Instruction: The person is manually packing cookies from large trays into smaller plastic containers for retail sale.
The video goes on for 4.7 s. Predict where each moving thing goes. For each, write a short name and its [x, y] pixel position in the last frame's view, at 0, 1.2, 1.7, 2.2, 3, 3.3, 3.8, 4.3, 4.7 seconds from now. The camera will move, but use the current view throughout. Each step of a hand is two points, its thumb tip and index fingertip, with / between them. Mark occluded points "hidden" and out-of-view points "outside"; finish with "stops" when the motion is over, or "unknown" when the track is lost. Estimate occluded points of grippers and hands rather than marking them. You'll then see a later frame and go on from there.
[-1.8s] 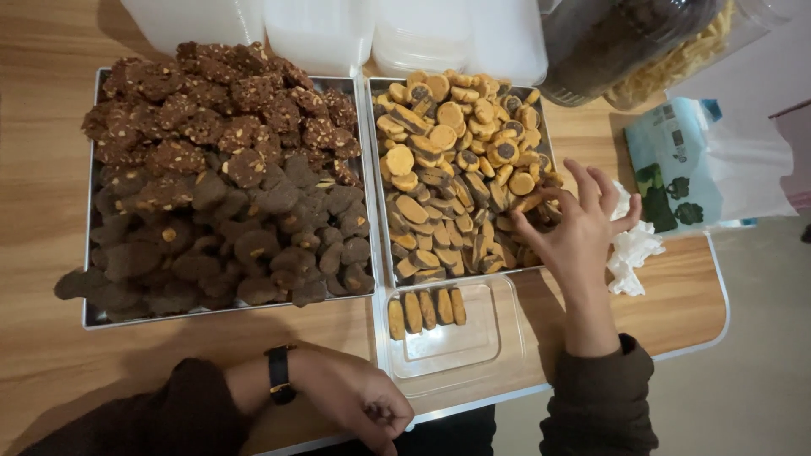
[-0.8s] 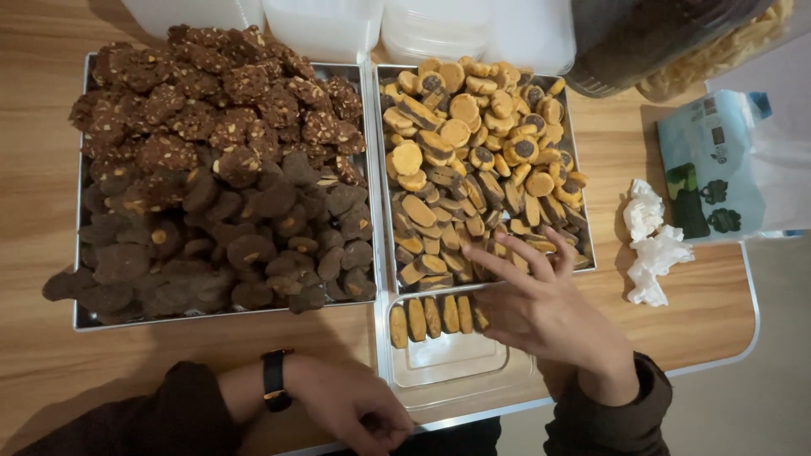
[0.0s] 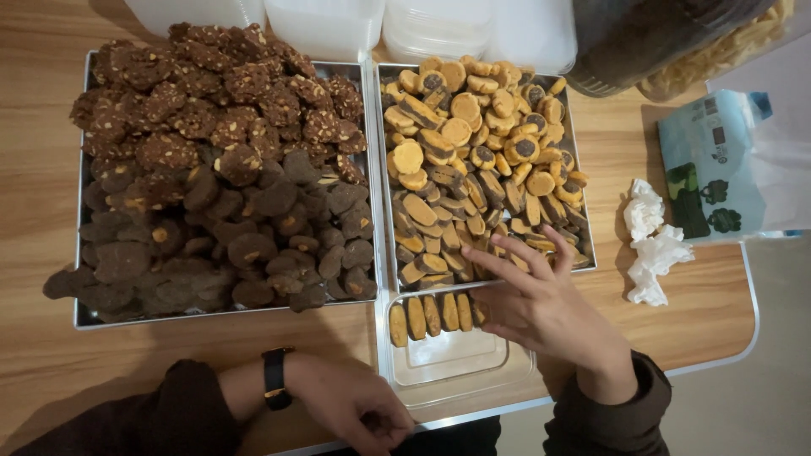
oblong yellow and chocolate cookie: hidden hidden hidden hidden [541, 219] [539, 218] [525, 252] [503, 312] [497, 308]
left hand: outside/[370, 446] [386, 455]/[371, 449] outside/[369, 448] outside/[368, 451] outside/[369, 451] outside/[369, 452] outside/[369, 451] [384, 453]/[372, 445] [384, 449]/[370, 443]
right hand: [479, 328]/[486, 318] [476, 328]/[484, 316] [534, 232]/[552, 222] [536, 215]/[546, 213] [530, 231]/[561, 216] [527, 231]/[561, 220] [516, 272]/[528, 234] [491, 324]/[497, 296] [484, 329]/[500, 298]

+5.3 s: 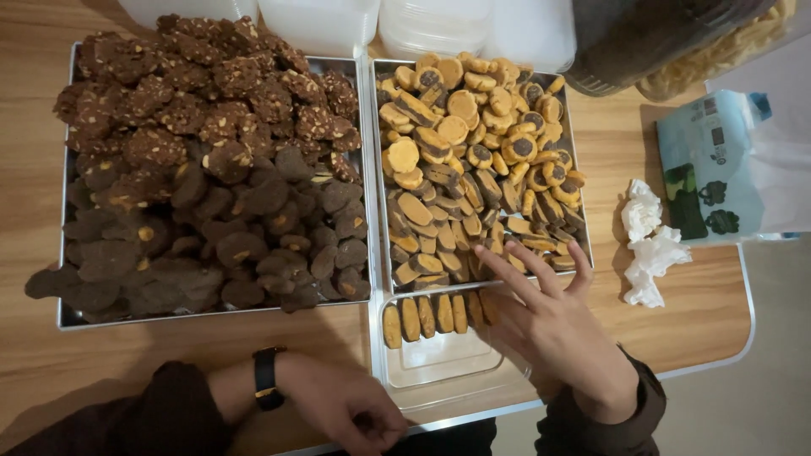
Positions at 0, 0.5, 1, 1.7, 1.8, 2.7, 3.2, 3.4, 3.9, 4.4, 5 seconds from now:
oblong yellow and chocolate cookie: hidden hidden hidden hidden hidden [553, 228] [553, 223] [553, 223] [412, 376] [396, 383] [389, 387]
left hand: [375, 455]/[364, 450] [373, 452]/[364, 447] outside/[361, 453] outside/[359, 452] outside/[358, 452] outside/[360, 452] stops
right hand: [483, 323]/[509, 322] [536, 274]/[540, 255] [487, 271]/[490, 238] [495, 268]/[504, 263] [497, 270]/[503, 263] [545, 234]/[573, 229] [539, 236]/[574, 226] [538, 234]/[568, 223] [415, 401]/[413, 354] [405, 394]/[397, 361] [406, 380]/[394, 366]

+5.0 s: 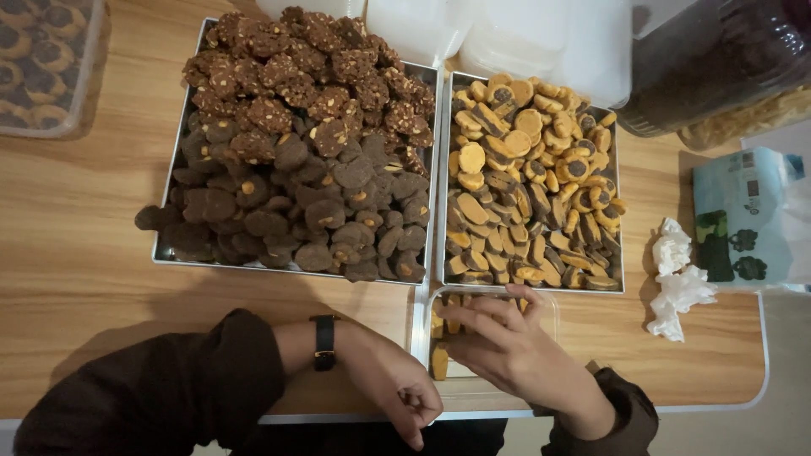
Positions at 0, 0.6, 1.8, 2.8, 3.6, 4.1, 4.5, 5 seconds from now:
oblong chocolate-sided cookie: hidden hidden hidden hidden hidden [559, 210] [567, 210] [611, 215]
right hand: [455, 358]/[444, 345] [452, 358]/[444, 351] [461, 355]/[446, 344] [449, 360]/[430, 350] [588, 240]/[594, 230] [547, 231]/[570, 212] [564, 219]/[580, 210] [619, 217]/[628, 203]

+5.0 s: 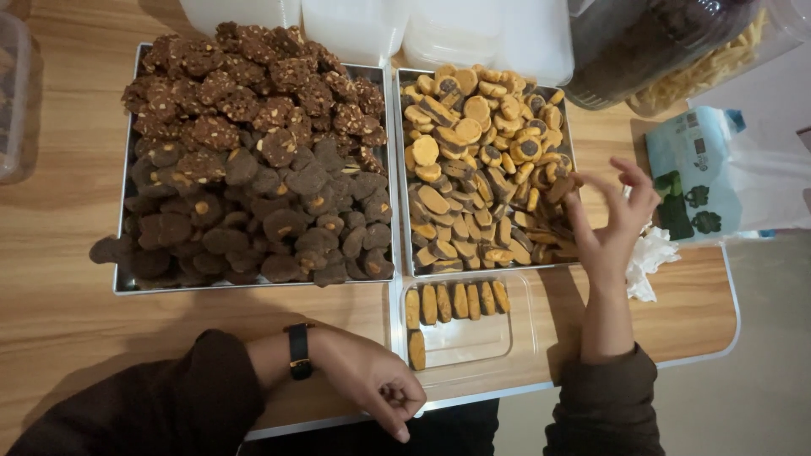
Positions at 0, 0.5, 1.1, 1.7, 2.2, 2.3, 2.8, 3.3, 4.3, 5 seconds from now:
oblong yellow and chocolate cookie: hidden hidden [538, 217] [530, 219] [541, 215] [537, 216] [452, 338] [448, 356] [438, 351] [437, 354]
right hand: [570, 189]/[577, 175] [512, 221]/[517, 211] [548, 223]/[561, 212] [544, 228]/[549, 214] [548, 223]/[557, 219] [542, 226]/[553, 219] [460, 350]/[462, 340] [459, 358]/[452, 348] [450, 353]/[433, 352] [452, 354]/[446, 356]

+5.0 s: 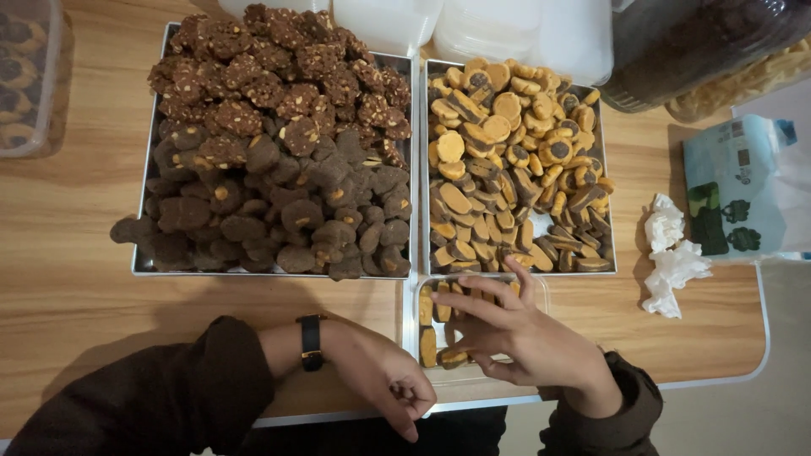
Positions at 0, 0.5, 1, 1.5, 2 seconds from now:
right hand: [468, 359]/[461, 360] [467, 362]/[460, 365] [457, 362]/[450, 356] [459, 349]/[463, 338] [450, 355]/[451, 338]

